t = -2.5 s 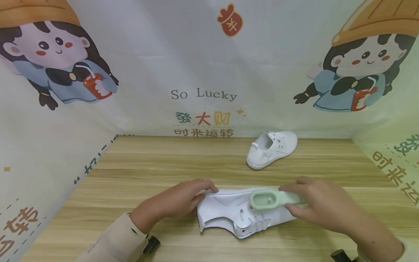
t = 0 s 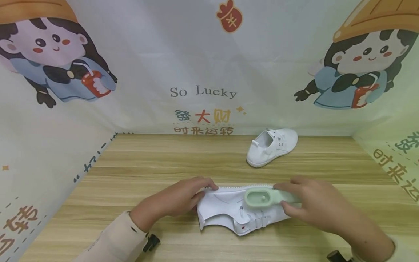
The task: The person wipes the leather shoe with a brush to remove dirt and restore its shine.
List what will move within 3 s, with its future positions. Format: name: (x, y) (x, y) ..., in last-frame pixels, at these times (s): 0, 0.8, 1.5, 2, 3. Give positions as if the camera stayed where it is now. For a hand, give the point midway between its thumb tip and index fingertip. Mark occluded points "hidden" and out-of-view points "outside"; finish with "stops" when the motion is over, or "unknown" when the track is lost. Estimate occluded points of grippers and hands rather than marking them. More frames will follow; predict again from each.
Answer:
white leather shoe: (242, 210) (241, 209) (242, 208) (227, 195) (199, 164)
light green shoe brush: (271, 196) (255, 202) (272, 197) (271, 193) (268, 206)
left hand: (206, 188) (207, 188) (206, 186) (191, 176) (166, 162)
right hand: (267, 192) (252, 197) (268, 192) (269, 192) (266, 205)

